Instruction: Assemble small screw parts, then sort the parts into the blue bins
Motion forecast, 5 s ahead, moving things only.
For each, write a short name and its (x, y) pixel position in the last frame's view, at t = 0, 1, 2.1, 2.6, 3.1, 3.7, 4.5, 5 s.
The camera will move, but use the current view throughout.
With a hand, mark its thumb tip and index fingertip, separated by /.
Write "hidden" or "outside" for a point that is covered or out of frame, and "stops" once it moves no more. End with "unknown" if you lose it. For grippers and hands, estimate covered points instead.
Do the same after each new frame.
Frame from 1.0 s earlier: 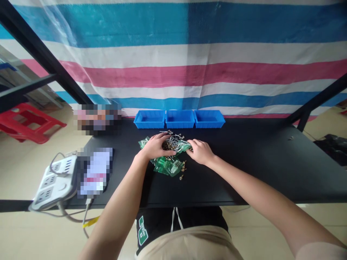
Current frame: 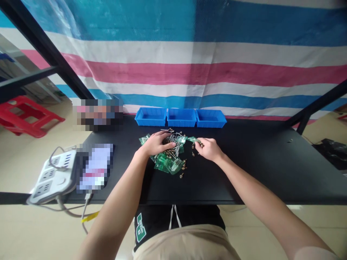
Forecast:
small green bag of parts: (188, 139) (184, 141) (192, 137) (198, 135) stops
small green bag of parts: (144, 139) hidden (142, 139) (138, 141) (138, 141) (138, 141) (152, 135) (150, 136)
bright green bag of parts: (163, 162) (163, 162) (163, 173) (163, 180) (166, 182) (164, 162) (167, 163) (167, 163)
clear green bag of metal parts: (175, 165) (175, 165) (175, 165) (178, 174) (184, 173) stops
pale green bag of parts: hidden hidden hidden hidden (166, 142) (157, 144) (164, 143) (164, 143)
pile of loose screws: (175, 143) (172, 142) (171, 147) (170, 147) (176, 148) (183, 146) stops
left hand: (175, 145)/(173, 134) (155, 121)/(162, 126) (169, 152)/(169, 142) (169, 159)/(165, 141) (169, 147)/(168, 142) (168, 174)/(159, 140) (156, 123)/(154, 124) (149, 133)/(139, 137)
right hand: (197, 142)/(195, 143) (157, 147)/(161, 142) (173, 152)/(172, 141) (169, 163)/(169, 140) (181, 150)/(179, 142) (207, 128)/(204, 129) (201, 128)/(200, 128) (201, 130)/(199, 131)

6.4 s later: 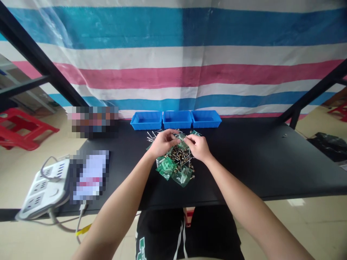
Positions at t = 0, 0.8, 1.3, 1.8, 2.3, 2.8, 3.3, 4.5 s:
small green bag of parts: (179, 137) (159, 122) hidden hidden hidden hidden hidden hidden
left hand: (183, 142)/(179, 134) (158, 123)/(154, 120) (154, 117)/(152, 114) (159, 116)/(151, 120) (145, 126)/(146, 125) (151, 134)/(148, 136) (157, 127)/(157, 130) (175, 131)/(174, 135)
right hand: (184, 139)/(184, 143) (188, 135)/(187, 132) (186, 136)/(185, 135) (186, 137)/(185, 136) (186, 137)/(184, 136) (186, 138)/(184, 136) (185, 138)/(183, 136) (180, 135)/(180, 138)

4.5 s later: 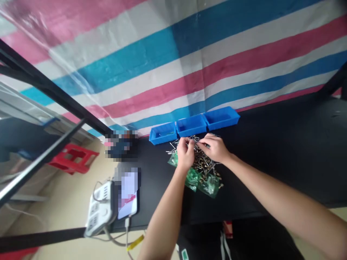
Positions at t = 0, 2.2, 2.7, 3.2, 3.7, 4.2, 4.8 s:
left hand: (191, 138)/(191, 142) (178, 137)/(178, 141) (174, 142)/(176, 142) (169, 144)/(172, 140) (171, 145)/(174, 142) (168, 144)/(170, 144) (190, 141)/(192, 139)

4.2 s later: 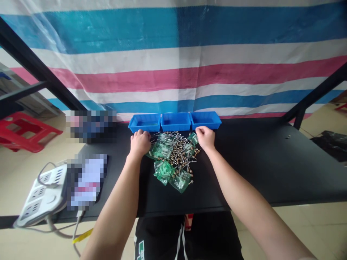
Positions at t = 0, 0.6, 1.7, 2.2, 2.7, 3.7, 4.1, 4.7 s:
long silver screw: hidden hidden (193, 124) (200, 123) hidden hidden hidden hidden
left hand: (148, 138)/(150, 138) (170, 138)/(173, 136) (166, 134)/(166, 134) (159, 133)/(160, 134) (158, 133)/(158, 133) (153, 135)/(154, 133) (154, 135)/(154, 134) (149, 137)/(151, 136)
right hand: (197, 128)/(195, 131) (178, 140)/(175, 141) (196, 126)/(195, 130) (202, 122)/(203, 129) unknown

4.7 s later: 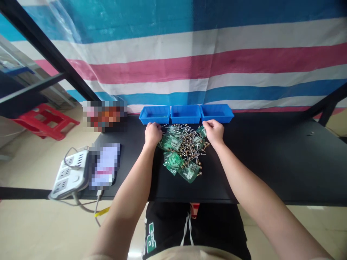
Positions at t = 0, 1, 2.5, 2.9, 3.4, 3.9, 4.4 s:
long silver screw: hidden hidden (188, 129) (187, 128) (189, 127) (214, 114) (213, 115)
left hand: (158, 128)/(160, 127) (178, 127)/(180, 129) (186, 131)/(188, 129) (186, 130)/(186, 129) (186, 129)/(185, 125) (175, 123)/(175, 120) (163, 123)/(165, 122)
right hand: (204, 121)/(204, 125) (189, 131)/(187, 131) (189, 132)/(189, 135) (189, 131)/(187, 127) (191, 129)/(190, 131) (213, 117)/(211, 123) (216, 114)/(212, 120)

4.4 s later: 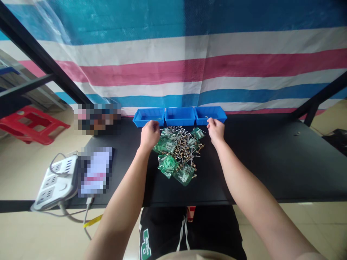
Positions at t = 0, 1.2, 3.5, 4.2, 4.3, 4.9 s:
left hand: (157, 126)/(160, 125) (160, 129)/(162, 130) (172, 133)/(173, 130) (173, 136)/(172, 135) stops
right hand: (210, 117)/(206, 123) (200, 122)/(199, 127) (200, 121)/(199, 124) (197, 128)/(196, 129) stops

